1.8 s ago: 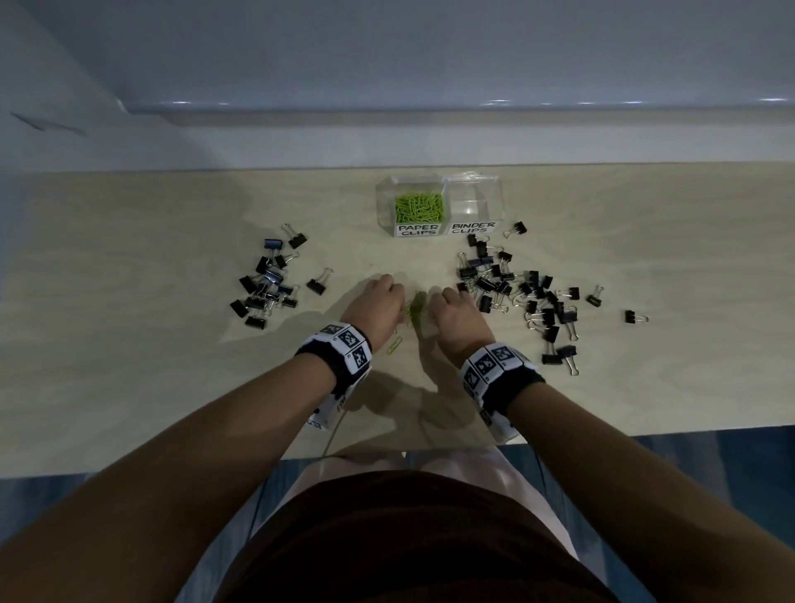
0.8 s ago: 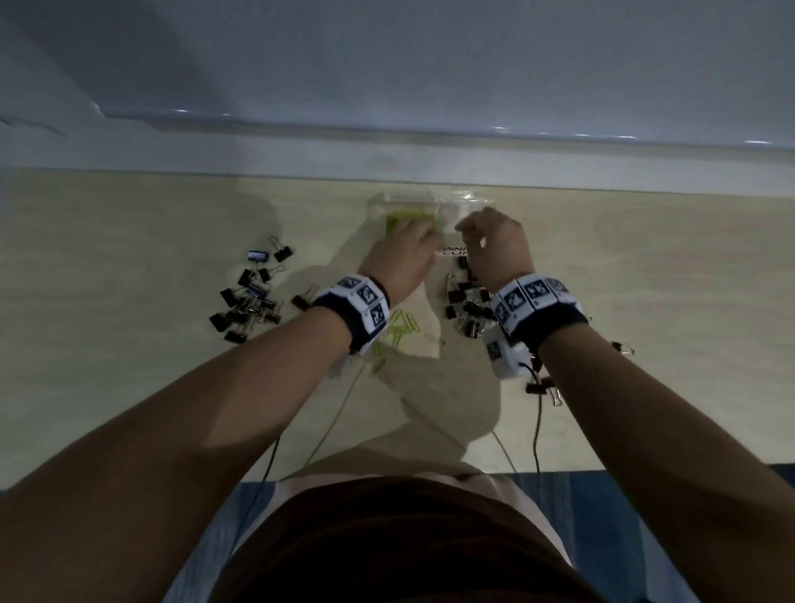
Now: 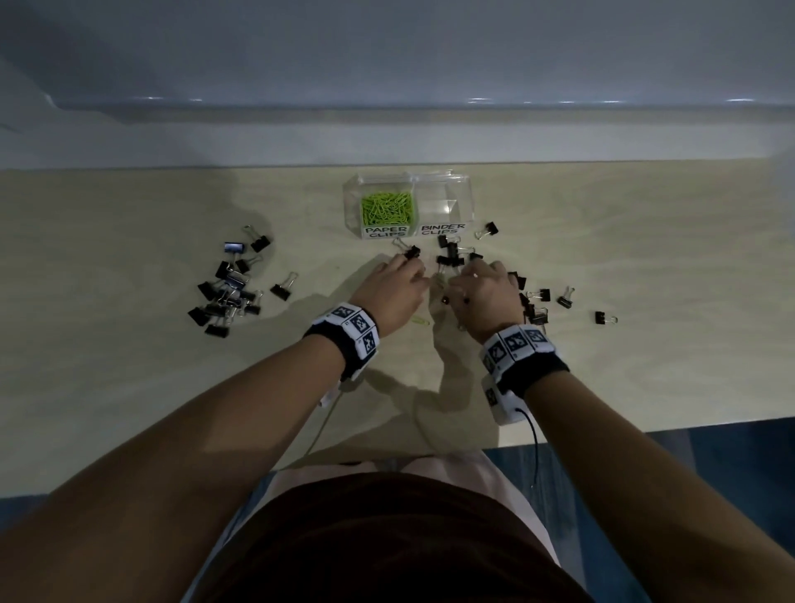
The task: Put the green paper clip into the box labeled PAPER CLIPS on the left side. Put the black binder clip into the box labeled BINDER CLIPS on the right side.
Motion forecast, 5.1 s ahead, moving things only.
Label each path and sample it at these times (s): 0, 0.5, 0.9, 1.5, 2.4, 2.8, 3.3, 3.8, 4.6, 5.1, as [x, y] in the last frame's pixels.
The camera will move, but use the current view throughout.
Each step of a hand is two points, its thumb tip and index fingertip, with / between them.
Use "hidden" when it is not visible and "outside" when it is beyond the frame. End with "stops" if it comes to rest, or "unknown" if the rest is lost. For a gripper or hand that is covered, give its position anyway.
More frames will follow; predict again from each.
bunch of green paper clips: [380, 311] [380, 311] [379, 307] [385, 305] [388, 199] hidden hidden hidden hidden hidden
bunch of black binder clips: [225, 296] [225, 296] [225, 296] [225, 296] [225, 296] [225, 296] [225, 296] [225, 296] [230, 291] [302, 313]
left hand: [421, 296]/[427, 277] [364, 353]/[363, 296] [377, 323]/[379, 279] [374, 307]/[374, 301] [387, 202]/[389, 192] [391, 305]/[378, 291] [366, 302]/[362, 305] [359, 242]/[355, 243] [266, 317]/[212, 267] [270, 280]/[246, 246]
right hand: [451, 286]/[454, 292] [443, 318]/[433, 293] [407, 332]/[397, 303] [397, 306]/[397, 294] [425, 268]/[422, 274] [428, 323]/[424, 318] [406, 340]/[402, 337] [397, 329]/[393, 318] [406, 311]/[390, 294] [400, 205]/[395, 204]

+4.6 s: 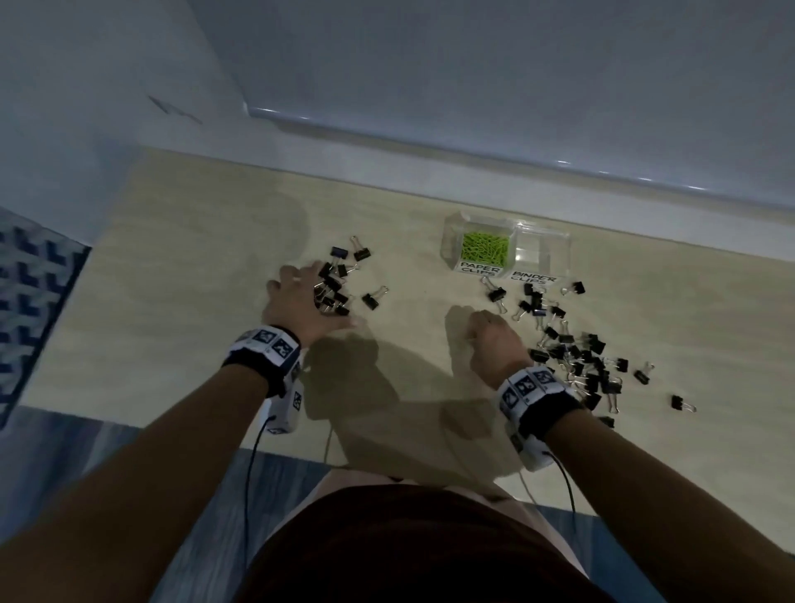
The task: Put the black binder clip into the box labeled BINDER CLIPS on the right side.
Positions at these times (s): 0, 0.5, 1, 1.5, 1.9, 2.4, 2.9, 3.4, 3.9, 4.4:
bunch of black binder clips: [332, 291] [386, 325] [412, 327] [435, 336] [468, 306] [566, 257] [543, 262] stops
left hand: [354, 321]/[318, 266] [366, 289]/[351, 254] [413, 327]/[398, 289] [428, 344]/[432, 331] [472, 313]/[469, 313] [552, 243]/[553, 242] [487, 258]/[490, 253] [414, 390]/[402, 325] [432, 352]/[428, 344] [473, 318]/[472, 316]
right hand: [482, 346]/[469, 327] [501, 248]/[495, 246] [507, 347]/[489, 323] [510, 355]/[506, 348] [544, 285]/[542, 278] [592, 294]/[578, 275] [548, 331]/[542, 310] [480, 368]/[495, 317] [490, 353]/[489, 344] [547, 315]/[540, 305]

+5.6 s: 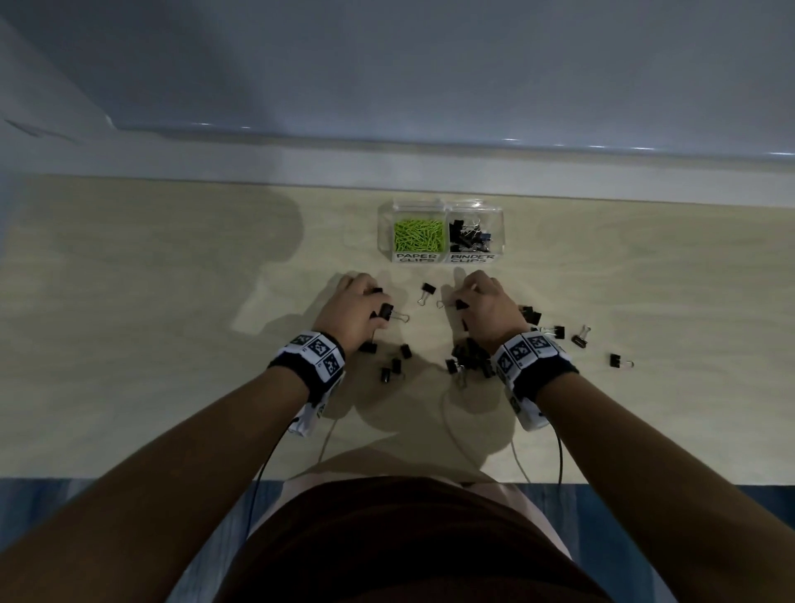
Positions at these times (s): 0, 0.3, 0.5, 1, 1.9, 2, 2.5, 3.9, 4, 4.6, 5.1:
black binder clip: [389, 312] [382, 311] [386, 308] [485, 215] hidden hidden hidden hidden hidden hidden hidden
left hand: [388, 322]/[387, 300] [385, 323]/[383, 304] [389, 321]/[390, 305] [485, 230]/[487, 210] [376, 311]/[380, 298] [385, 300]/[393, 284] [405, 308]/[404, 302] [403, 371]/[420, 356] [402, 395]/[418, 359] [401, 352]/[400, 351] [464, 251]/[465, 254]
right hand: [467, 310]/[456, 302] [463, 315]/[457, 307] [462, 315]/[458, 308] [477, 316]/[477, 316] [467, 324]/[462, 317] [470, 324]/[462, 318] [463, 331]/[463, 323] [492, 358]/[481, 349] [484, 368]/[474, 356] [478, 364]/[478, 360] [500, 275]/[502, 275]

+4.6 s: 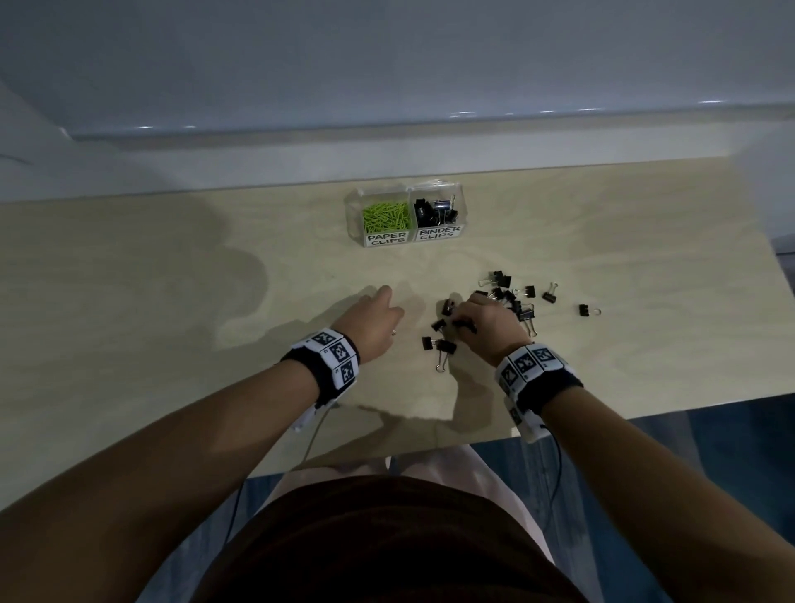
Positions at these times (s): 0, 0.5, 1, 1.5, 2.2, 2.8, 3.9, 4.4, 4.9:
black binder clip: [445, 349] [445, 349] [445, 349] [445, 349] [445, 349] [452, 317] hidden hidden hidden
left hand: [385, 329]/[383, 328] [430, 222]/[431, 224] [446, 254]/[450, 240] [433, 337]/[436, 323] [444, 330]/[447, 325] [454, 353]/[439, 352] [459, 334]/[479, 291] [464, 314]/[461, 300] [434, 295]/[435, 292]
right hand: [459, 330]/[459, 326] [467, 240]/[468, 240] [469, 237]/[455, 237] [458, 297]/[459, 293] [469, 331]/[468, 323] [467, 231]/[463, 221] [512, 295]/[501, 289] [514, 306]/[504, 300] [472, 212]/[462, 210]

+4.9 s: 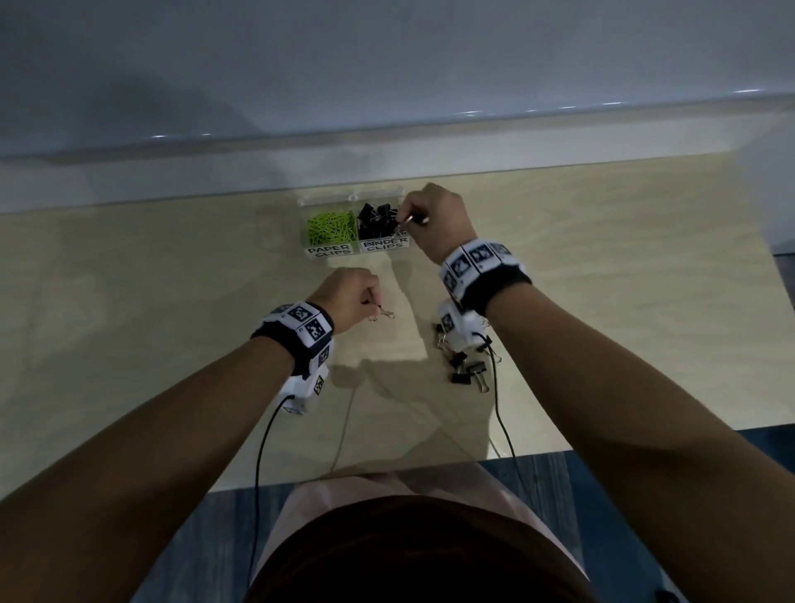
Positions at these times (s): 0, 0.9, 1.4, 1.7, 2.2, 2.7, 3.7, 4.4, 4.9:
black binder clip: [543, 328] [541, 329] [484, 349] [487, 348] [490, 345] [435, 229] hidden hidden hidden
black binder clip: [506, 310] [506, 310] [506, 310] [506, 310] [506, 310] [507, 310] [509, 310] [482, 331] [401, 215]
left hand: [376, 311]/[376, 308] [452, 373]/[467, 325] [446, 346]/[453, 330] [440, 343]/[439, 343] [449, 325]/[452, 320] [393, 236]/[390, 225] [471, 320]/[479, 312] [442, 339]/[443, 333] [381, 223]/[378, 211]
right hand: [413, 224]/[401, 222] [535, 329]/[527, 326] [485, 355]/[476, 344] [483, 354]/[481, 345] [486, 357]/[481, 342] [433, 239]/[430, 229] [522, 316]/[513, 306] [484, 345]/[479, 324] [406, 227]/[402, 214]

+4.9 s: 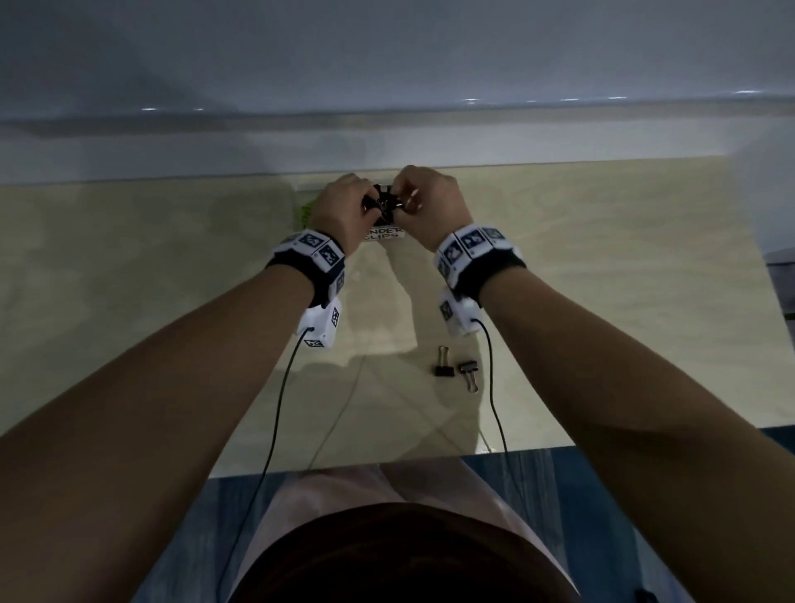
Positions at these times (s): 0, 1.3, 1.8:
black binder clip: [443, 368] [382, 213] hidden
black binder clip: [468, 370] [468, 371] [444, 358]
left hand: [377, 211]/[374, 198] [388, 217]/[383, 215] [328, 315]/[331, 318]
right hand: [402, 215]/[399, 202] [474, 383]/[462, 359] [442, 367]/[446, 369]

